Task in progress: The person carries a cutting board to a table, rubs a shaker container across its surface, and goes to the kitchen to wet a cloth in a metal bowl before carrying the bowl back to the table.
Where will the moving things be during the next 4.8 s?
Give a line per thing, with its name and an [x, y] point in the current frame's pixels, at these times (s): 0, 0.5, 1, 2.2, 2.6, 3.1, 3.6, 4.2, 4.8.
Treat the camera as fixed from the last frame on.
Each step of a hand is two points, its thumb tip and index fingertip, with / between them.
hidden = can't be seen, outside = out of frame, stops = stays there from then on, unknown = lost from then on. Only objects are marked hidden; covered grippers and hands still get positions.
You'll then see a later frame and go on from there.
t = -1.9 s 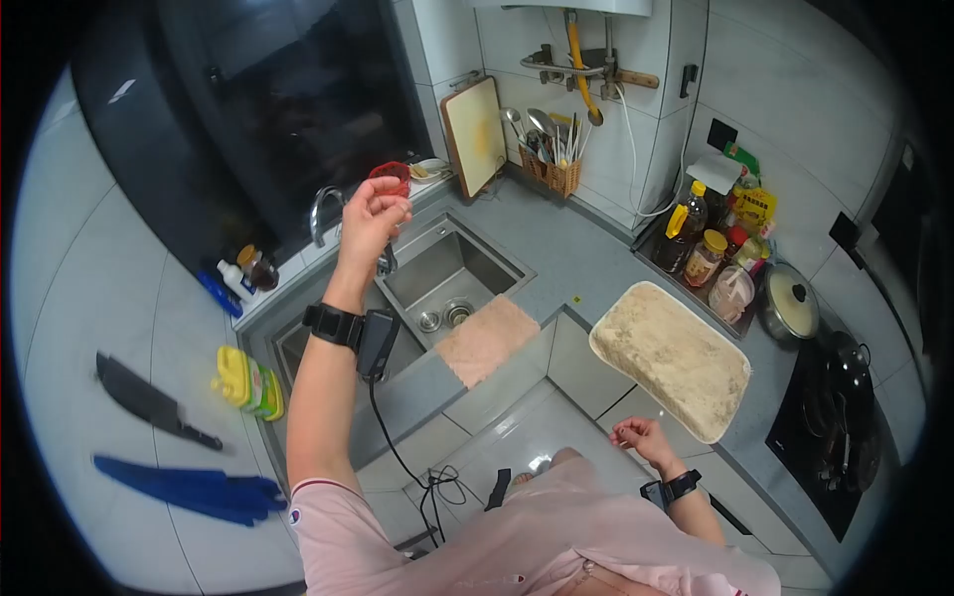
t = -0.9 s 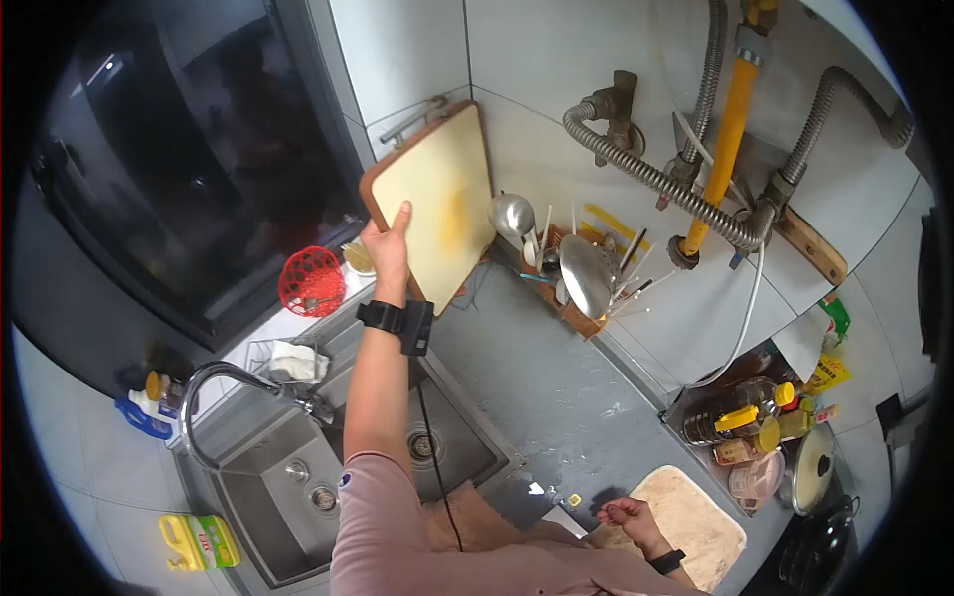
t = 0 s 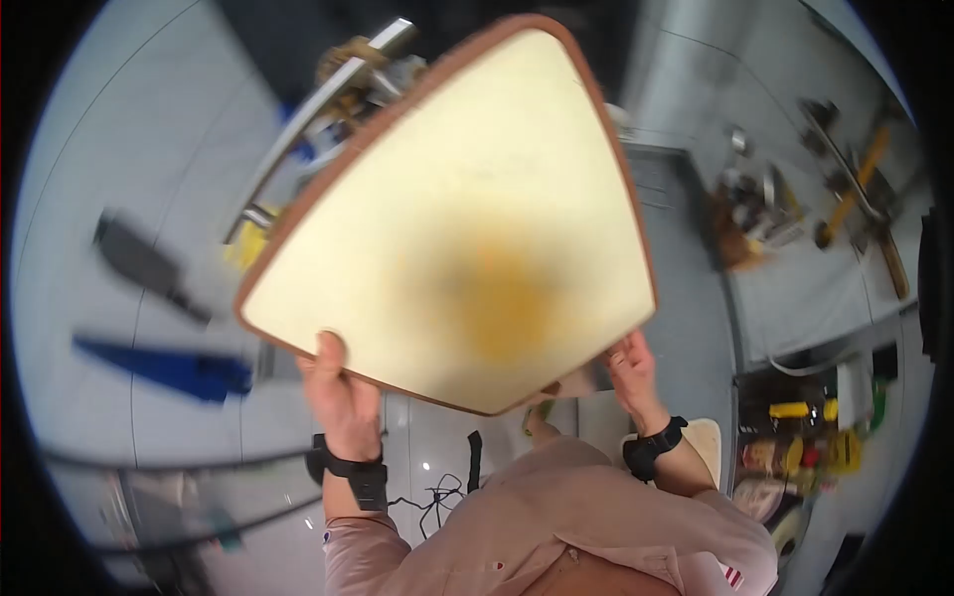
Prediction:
cream cutting board with brown rim and yellow stain: [462, 238] [276, 557] outside [185, 559] [146, 508] [116, 436] [104, 400] [97, 408] [94, 407]
left hand: [323, 336]/[315, 292] outside outside [188, 592]/[188, 588] [143, 539]/[146, 534] [111, 463]/[112, 459] [97, 422]/[99, 420] [92, 424]/[95, 425] [87, 418]/[91, 421]
right hand: [610, 354]/[614, 316] [344, 533]/[339, 524] outside [166, 523]/[170, 528] [125, 473]/[131, 477] [112, 420]/[116, 421] [99, 369]/[102, 374] [88, 378]/[92, 381] [88, 380]/[91, 382]

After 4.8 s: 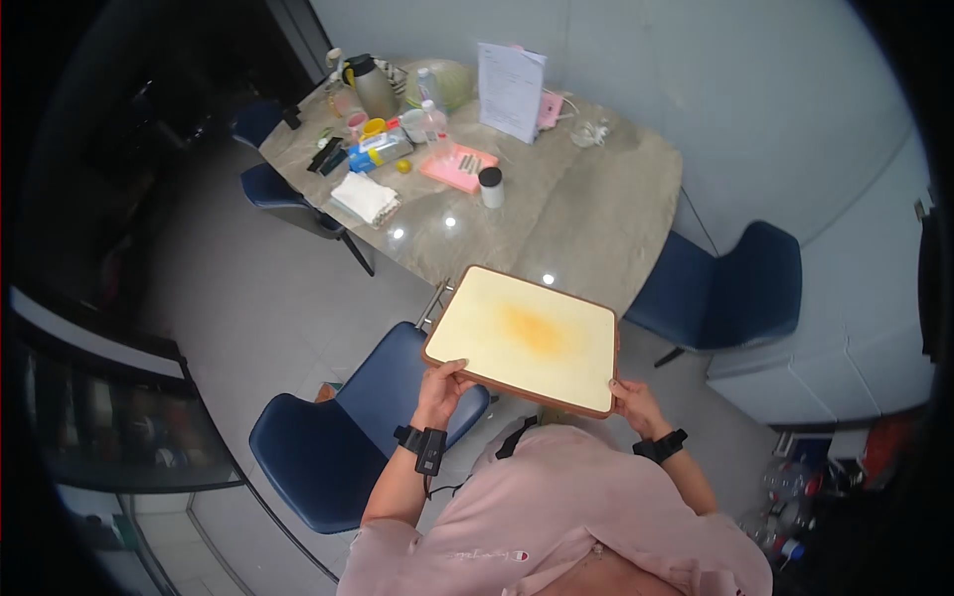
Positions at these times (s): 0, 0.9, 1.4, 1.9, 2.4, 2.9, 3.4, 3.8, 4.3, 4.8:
cream cutting board with brown rim and yellow stain: [526, 338] [501, 276] [475, 268] [472, 253] stops
left hand: [464, 361]/[462, 350] [437, 313]/[443, 307] [415, 298]/[422, 300] [415, 279]/[419, 285] [417, 281]/[418, 291] [380, 397]/[381, 405] [250, 389]/[247, 388] [194, 277]/[192, 274] [337, 207]/[332, 219] [378, 266]/[371, 269]
right hand: [610, 381]/[600, 383] [565, 326]/[564, 329] [529, 331]/[536, 341] [521, 319]/[530, 336] [533, 329]/[538, 339] [550, 411]/[548, 418] [615, 542]/[614, 545] [701, 500]/[704, 500] [656, 340]/[655, 345] [558, 307]/[557, 310]

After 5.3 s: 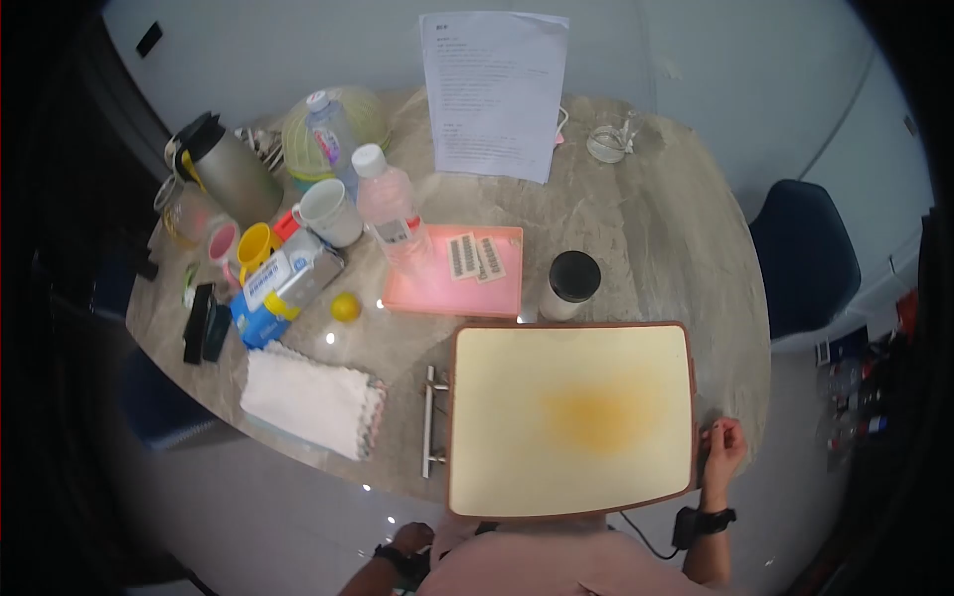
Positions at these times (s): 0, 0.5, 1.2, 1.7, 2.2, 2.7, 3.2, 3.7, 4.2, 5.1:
left hand: [435, 536]/[432, 538] [447, 586]/[446, 592] outside [466, 563]/[465, 565] [484, 550]/[481, 551] [477, 524]/[476, 524] [431, 529]/[431, 529] [372, 518]/[378, 516] [391, 483]/[399, 480] [472, 530]/[469, 448]
right hand: [717, 423]/[713, 426] [706, 438]/[705, 435] [704, 449]/[700, 448] [695, 448]/[693, 447] [699, 450]/[697, 449] [709, 438]/[707, 442] [713, 443]/[712, 441] [714, 434]/[711, 436] [709, 431]/[706, 437] [564, 322]/[565, 275]

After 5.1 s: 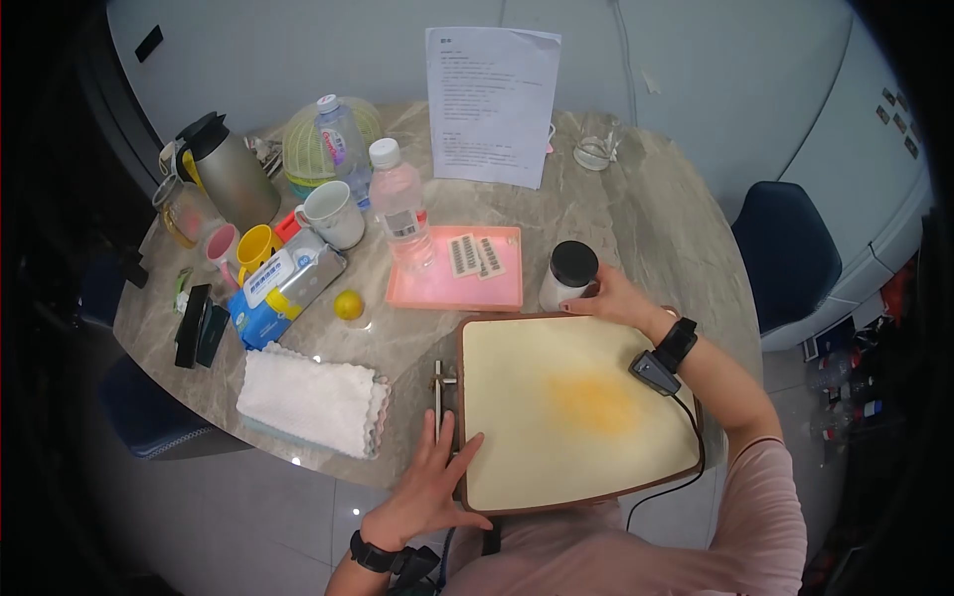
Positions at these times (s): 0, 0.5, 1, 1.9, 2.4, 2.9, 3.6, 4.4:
white shaker jar with black lid: [568, 276] [674, 256] [693, 384] [638, 413] [639, 494] [636, 490] [599, 429] [643, 391]
left hand: [488, 526]/[481, 438] [537, 507]/[524, 432] [533, 491]/[522, 424] [571, 491]/[559, 410] [613, 538]/[644, 470] [621, 531]/[628, 474] [600, 461]/[591, 419] [456, 448]/[454, 433]
right hand: [565, 311]/[562, 269] [671, 271]/[668, 250] [693, 392]/[692, 367] [625, 455]/[642, 391] [651, 538]/[639, 487] [658, 492]/[637, 491] [606, 458]/[634, 367] [650, 398]/[661, 346]

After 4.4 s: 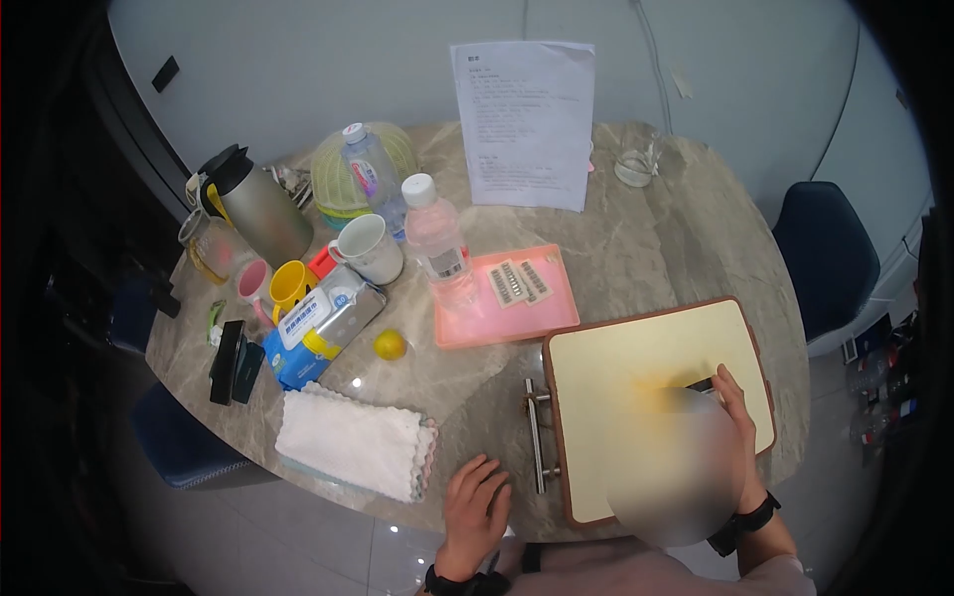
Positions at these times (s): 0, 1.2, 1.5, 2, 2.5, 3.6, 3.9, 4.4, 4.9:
white shaker jar with black lid: [698, 426] [667, 444] [653, 446] [658, 421] [703, 404] [658, 420] [657, 460] [664, 390] [654, 406]
left hand: [506, 490]/[504, 476] [504, 488]/[507, 475] [539, 502]/[538, 465] [549, 505]/[549, 462] [544, 500]/[549, 463] [547, 510]/[540, 466] unknown
right hand: [705, 433]/[716, 377] [711, 452]/[711, 417] [619, 495]/[624, 447] [661, 452]/[652, 413] [698, 423]/[705, 367] [623, 471]/[645, 390] [637, 532]/[644, 480] [674, 393]/[671, 348] [663, 444]/[668, 406]

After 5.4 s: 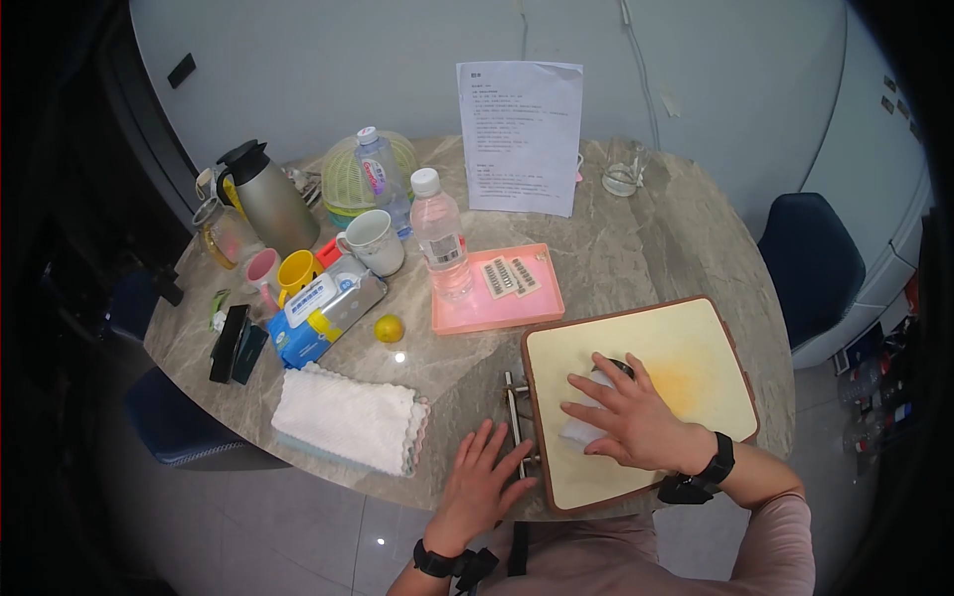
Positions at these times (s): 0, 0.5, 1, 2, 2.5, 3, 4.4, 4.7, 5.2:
white shaker jar with black lid: [599, 404] [675, 406] [635, 415] [650, 393] [618, 404] [653, 387] [654, 385] [695, 375] [681, 378]
right hand: [585, 452]/[571, 416] [711, 425]/[711, 385] [600, 468]/[605, 421] [691, 418]/[692, 380] [575, 471]/[578, 425] [642, 429]/[643, 398] [615, 436]/[619, 395] [709, 394]/[702, 366] [676, 406]/[677, 373]

